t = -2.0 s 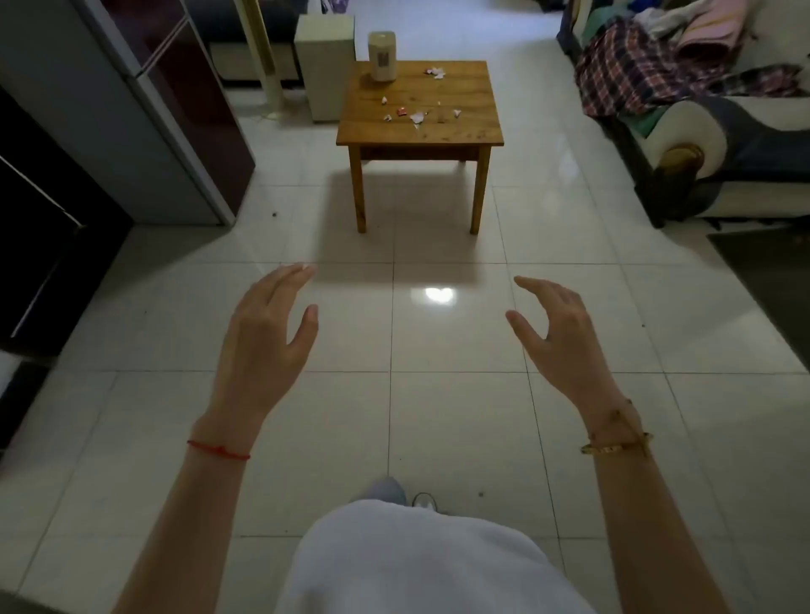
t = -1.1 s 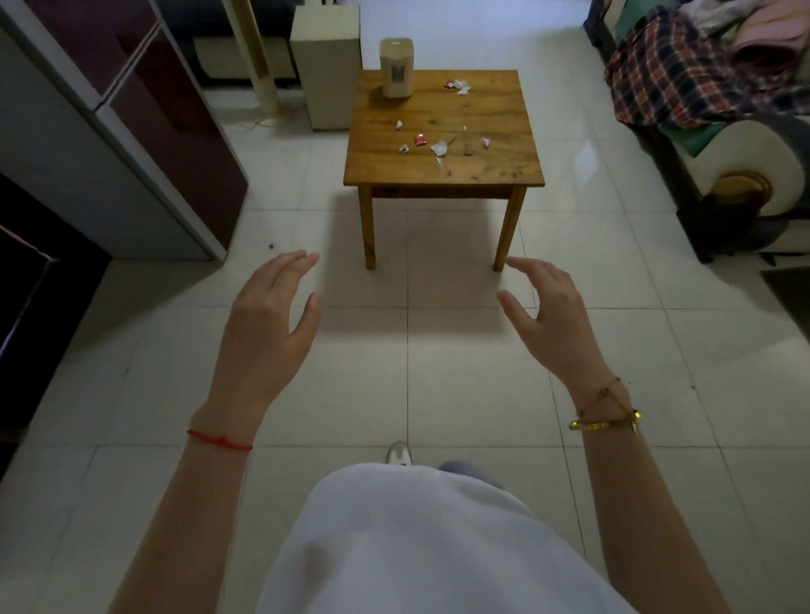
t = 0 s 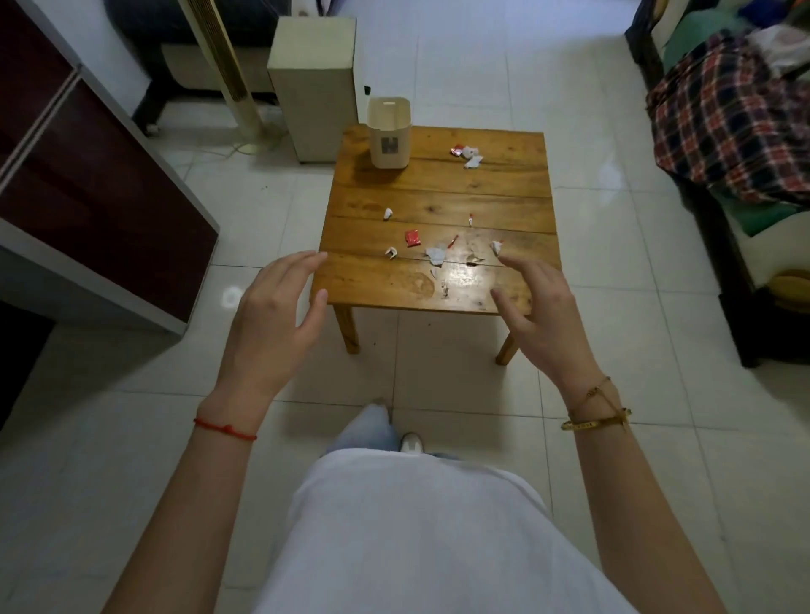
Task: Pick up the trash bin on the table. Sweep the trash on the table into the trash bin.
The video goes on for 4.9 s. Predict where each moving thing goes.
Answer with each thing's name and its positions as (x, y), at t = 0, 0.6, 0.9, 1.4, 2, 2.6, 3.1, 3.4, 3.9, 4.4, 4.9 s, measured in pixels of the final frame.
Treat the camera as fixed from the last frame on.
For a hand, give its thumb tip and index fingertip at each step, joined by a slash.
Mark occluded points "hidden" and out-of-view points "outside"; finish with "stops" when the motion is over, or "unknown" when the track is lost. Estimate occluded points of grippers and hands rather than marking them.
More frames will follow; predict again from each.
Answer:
small cream trash bin: (390, 133) (390, 133) (390, 133) (390, 133) (388, 133) (392, 136) (385, 190) (395, 239) (407, 294) (421, 334) (419, 344)
left hand: (321, 291)/(320, 253) (331, 140)/(333, 118) (334, 95)/(337, 76) (364, 89)/(357, 82) (374, 123)/(363, 114) (372, 124)/(366, 112) (363, 179)/(354, 168) (376, 232)/(364, 225) (388, 291)/(382, 283) (400, 331)/(392, 321) (397, 341)/(391, 331)
right hand: (497, 291)/(500, 260) (461, 158)/(466, 139) (453, 114)/(459, 100) (445, 90)/(450, 82) (431, 133)/(436, 127) (432, 142)/(436, 135) (440, 191)/(443, 182) (453, 229)/(455, 218) (450, 263)/(451, 251) (435, 256)/(436, 242) (429, 278)/(427, 262)

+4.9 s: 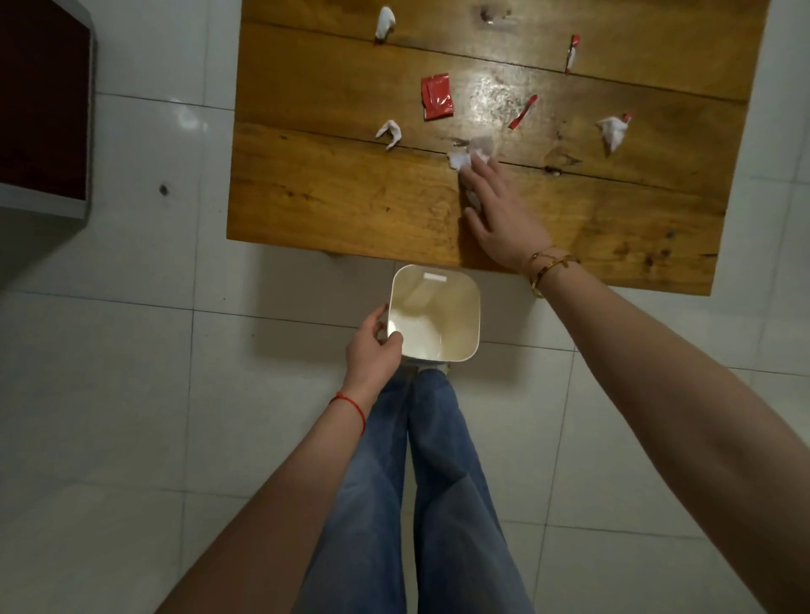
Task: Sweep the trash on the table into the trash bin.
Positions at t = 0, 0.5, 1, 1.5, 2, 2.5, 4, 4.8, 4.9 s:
small cream trash bin: (434, 315) (426, 318) (415, 309) (412, 302) (389, 315) (392, 308) (393, 308) (478, 320) (481, 321)
flat white tissue piece: (466, 158) (408, 290) (399, 327) (385, 319) (377, 321) (368, 323) hidden (450, 331) (454, 337)
square red wrapper: (437, 96) (437, 96) (437, 96) (414, 114) (384, 271) (389, 321) (388, 325) (471, 327) (475, 331)
small white tissue wad: (385, 23) (385, 23) (385, 23) (385, 23) (385, 23) (385, 23) hidden (443, 314) (448, 318)
thin red wrapper strip: (523, 111) (523, 111) (523, 111) (523, 111) (523, 111) (523, 111) (523, 111) (517, 123) (512, 142)
left hand: (396, 336)/(387, 304) (396, 331)/(389, 305) (377, 322)/(371, 298) (375, 320)/(367, 294) (367, 327)/(358, 304) (356, 330)/(348, 304) (360, 330)/(351, 303) (438, 341)/(428, 311) (445, 344)/(432, 316)
right hand: (469, 208)/(468, 167) (438, 324)/(418, 291) (445, 171)/(443, 130) (406, 147)/(406, 104) (396, 307)/(382, 280) (395, 154)/(396, 109) (385, 326)/(369, 288) (528, 146)/(532, 104) (521, 137)/(525, 95)

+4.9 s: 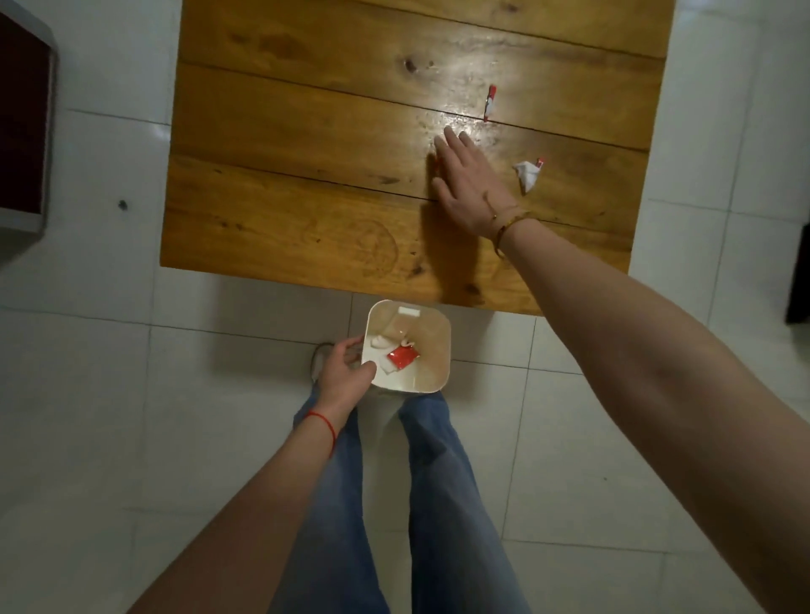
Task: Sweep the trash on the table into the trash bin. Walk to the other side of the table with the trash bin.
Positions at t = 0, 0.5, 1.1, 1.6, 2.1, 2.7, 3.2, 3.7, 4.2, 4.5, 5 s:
small cream trash bin: (406, 347) (422, 341) (448, 349) (454, 350) (456, 355) (481, 348) (490, 340) (488, 344) (502, 389) (585, 426) outside
flat white tissue piece: (383, 361) (402, 361) (425, 362) (428, 361) hidden hidden hidden hidden hidden hidden hidden
square red wrapper: (402, 356) (423, 345) (445, 355) (448, 354) (459, 355) (484, 352) (493, 342) (493, 348) (509, 402) (591, 454) outside
small white tissue wad: (381, 342) (400, 342) (422, 343) (426, 341) hidden hidden hidden hidden hidden hidden hidden
thin red wrapper strip: (434, 181) (417, 263) hidden hidden hidden hidden hidden hidden hidden hidden outside
crumpled white scrap with red tip: (528, 175) (528, 175) (528, 171) (484, 210) (456, 304) (453, 351) hidden hidden hidden hidden hidden
red and silver wrapper strip: (490, 103) (490, 103) (490, 103) (490, 103) (490, 103) (490, 103) (486, 109) (472, 258) hidden hidden hidden
left hand: (370, 369)/(362, 341) (396, 358)/(381, 337) (417, 365)/(404, 339) (425, 360)/(409, 334) (439, 362)/(421, 338) (460, 367)/(438, 345) (468, 364)/(445, 340) (467, 365)/(444, 343) (476, 413)/(460, 382) (545, 450)/(530, 408) outside
right hand: (436, 178)/(441, 139) (418, 314)/(402, 276) (520, 209)/(529, 170) (491, 243)/(493, 207) (467, 352)/(458, 315) (507, 219)/(506, 178) (489, 156)/(485, 119) (492, 311)/(475, 272) (524, 388)/(513, 353) (636, 449)/(623, 413) outside

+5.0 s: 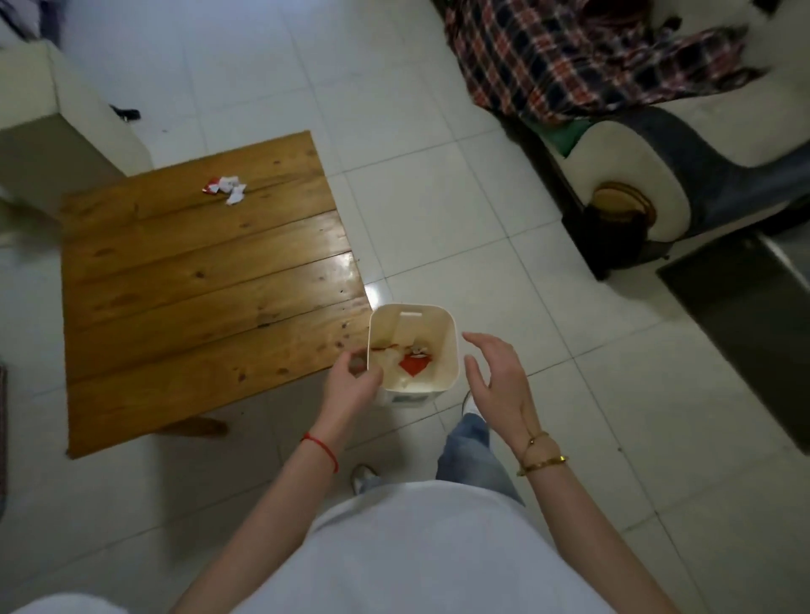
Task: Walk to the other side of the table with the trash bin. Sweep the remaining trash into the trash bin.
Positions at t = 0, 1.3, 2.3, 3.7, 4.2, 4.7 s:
small cream trash bin: (413, 352) (467, 38) outside outside (168, 5) (203, 82)
square red wrapper: (414, 363) (472, 46) outside outside outside (204, 79)
thin red wrapper strip: (386, 347) (448, 36) outside outside (183, 8) (218, 86)
left hand: (383, 363)/(370, 344) (441, 40)/(430, 39) outside outside outside/(192, 9) (216, 70)/(229, 88)
right hand: (469, 358)/(465, 336) (517, 23)/(507, 17) outside outside (117, 9)/(115, 26) (174, 114)/(174, 132)

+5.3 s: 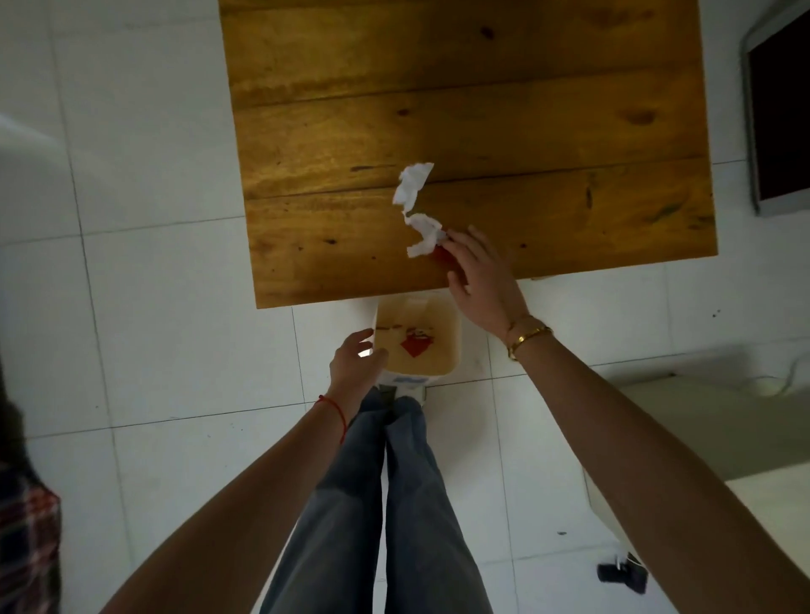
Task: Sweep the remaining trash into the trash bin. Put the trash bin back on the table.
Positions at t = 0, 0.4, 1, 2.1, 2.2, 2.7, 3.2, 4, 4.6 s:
small cream trash bin: (416, 339) (415, 337) (404, 347) (417, 359) (422, 361) (444, 349) (477, 210) outside (528, 17)
torn red foil wrapper: (444, 256) (412, 325) (402, 335) (408, 346) (414, 347) (437, 318) (464, 180) outside outside
long twisted white tissue: (415, 210) (415, 210) (411, 264) (425, 354) (432, 355) (456, 335) (490, 210) (544, 5) (542, 23)
left hand: (389, 351)/(376, 334) (391, 350)/(377, 335) (382, 362)/(368, 344) (387, 377)/(373, 353) (389, 383)/(375, 356) (373, 394)/(375, 340) (401, 261)/(383, 197) (490, 44)/(473, 17) (486, 56)/(472, 33)
right hand: (450, 271)/(444, 240) (441, 306)/(432, 285) (413, 347)/(402, 318) (455, 358)/(456, 321) (465, 367)/(476, 325) (497, 390)/(516, 329) (530, 244)/(561, 197) (580, 2)/outside (587, 29)/(596, 11)

